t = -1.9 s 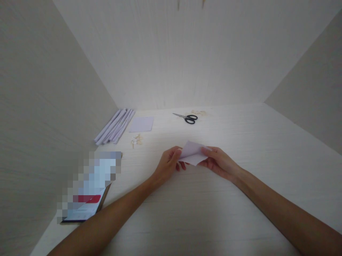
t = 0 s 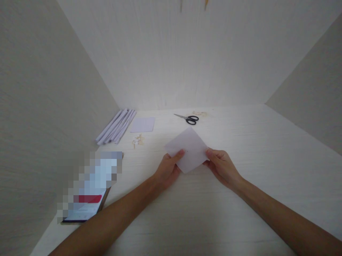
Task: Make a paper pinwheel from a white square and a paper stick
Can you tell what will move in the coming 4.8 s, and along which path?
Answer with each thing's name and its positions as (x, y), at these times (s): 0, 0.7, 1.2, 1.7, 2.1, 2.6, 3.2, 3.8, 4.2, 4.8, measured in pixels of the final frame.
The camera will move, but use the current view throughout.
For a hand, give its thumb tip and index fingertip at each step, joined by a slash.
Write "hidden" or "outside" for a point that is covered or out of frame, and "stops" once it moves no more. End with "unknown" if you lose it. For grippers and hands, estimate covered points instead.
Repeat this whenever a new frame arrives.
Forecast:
creased white paper square: (188, 149) (194, 158) (193, 158) (185, 150) (193, 150) (194, 145) (175, 123) (181, 125) (183, 127) (187, 132)
black-handled scissors: (188, 118) (186, 119) (186, 116) (220, 140) (219, 150) (221, 152) (208, 170) (204, 178) (204, 180) (202, 183)
left hand: (185, 149)/(186, 145) (191, 157)/(192, 153) (191, 157)/(192, 153) (185, 149)/(185, 147) (188, 147)/(190, 148) (189, 151)/(190, 151) (174, 133)/(171, 133) (179, 135)/(175, 138) (176, 134)/(172, 129) (179, 138)/(176, 134)
right hand: (205, 150)/(198, 156) (191, 118)/(191, 118) (189, 118)/(191, 122) (213, 148)/(214, 152) (206, 160)/(213, 165) (205, 161)/(211, 167) (203, 175)/(207, 188) (199, 186)/(201, 195) (205, 190)/(207, 203) (203, 196)/(210, 207)

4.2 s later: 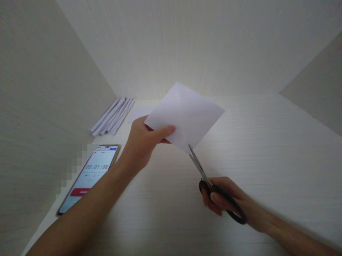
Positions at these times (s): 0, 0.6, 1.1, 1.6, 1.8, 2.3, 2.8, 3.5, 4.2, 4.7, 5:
creased white paper square: (184, 117) (189, 123) (190, 125) (191, 125) (189, 124) (182, 117) (185, 120) stops
left hand: (176, 126)/(171, 119) (179, 131)/(176, 125) (180, 132)/(176, 127) (180, 133)/(176, 128) (179, 130)/(175, 127) (177, 127)/(172, 124) (180, 129)/(175, 127) (180, 130)/(174, 126) (179, 132)/(174, 130) stops
right hand: (209, 194)/(210, 206) (206, 201)/(214, 210) (204, 201)/(215, 212) (205, 202)/(215, 213) (204, 201)/(213, 211) (203, 189)/(208, 199) (203, 187)/(208, 199) (203, 189)/(210, 201) (202, 187)/(212, 200) stops

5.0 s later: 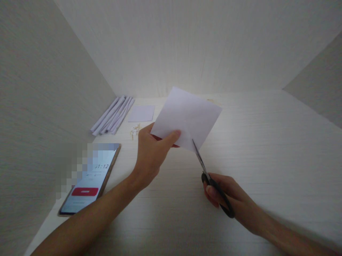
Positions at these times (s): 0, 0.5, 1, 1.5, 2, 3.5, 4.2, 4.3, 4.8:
creased white paper square: (186, 119) (185, 119) (185, 119) (185, 119) (187, 122) (193, 129) stops
left hand: (181, 130)/(175, 129) (180, 129)/(175, 129) (181, 130)/(175, 128) (181, 129)/(175, 128) (183, 133)/(179, 132) (187, 139)/(183, 141) stops

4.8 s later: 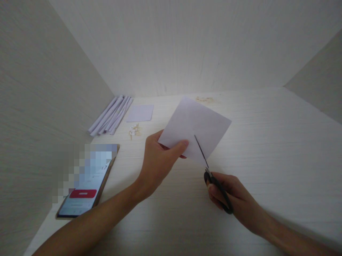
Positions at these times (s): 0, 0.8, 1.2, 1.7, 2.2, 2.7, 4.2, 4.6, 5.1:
creased white paper square: (195, 129) (203, 129) (204, 129) (197, 136) (172, 114) (176, 116) (181, 118) stops
left hand: (189, 140)/(184, 142) (181, 131)/(177, 137) (192, 148)/(193, 144) (199, 155)/(199, 165) (184, 131)/(187, 128) (187, 133)/(192, 138) (189, 136)/(192, 142) stops
right hand: (204, 184)/(214, 198) (215, 185)/(216, 199) (219, 183)/(217, 197) (219, 182)/(216, 197) (211, 184)/(214, 197) (211, 187)/(215, 200) (207, 189)/(214, 200) stops

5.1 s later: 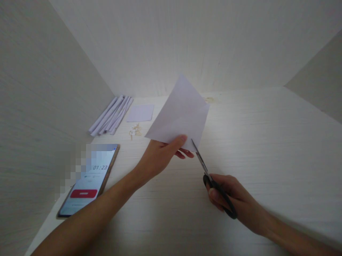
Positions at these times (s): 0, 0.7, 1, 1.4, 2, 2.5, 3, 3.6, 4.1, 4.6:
creased white paper square: (180, 117) (179, 117) (184, 120) (179, 119) (181, 121) (180, 121) (178, 122) (184, 124) stops
black-handled scissors: (209, 179) (209, 178) (209, 177) (201, 169) stops
left hand: (189, 135)/(191, 142) (189, 135)/(191, 142) (192, 138)/(193, 146) (188, 136)/(191, 144) (189, 138)/(191, 147) (189, 138)/(192, 147) (182, 132)/(185, 135) (182, 133)/(183, 143) (183, 135)/(182, 145) (182, 134)/(181, 140)
right hand: (205, 190)/(217, 202) (206, 188)/(217, 200) (205, 188)/(215, 202) (195, 177)/(204, 189) (197, 178)/(207, 191) stops

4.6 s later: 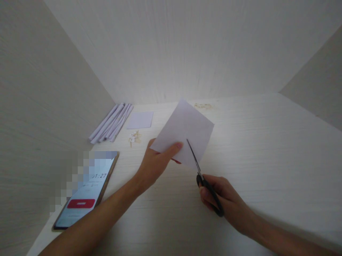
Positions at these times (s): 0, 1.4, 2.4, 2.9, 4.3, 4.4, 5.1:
creased white paper square: (183, 133) (164, 121) (169, 123) stops
left hand: (181, 141)/(181, 147) (173, 133)/(170, 123) (176, 135)/(176, 128) stops

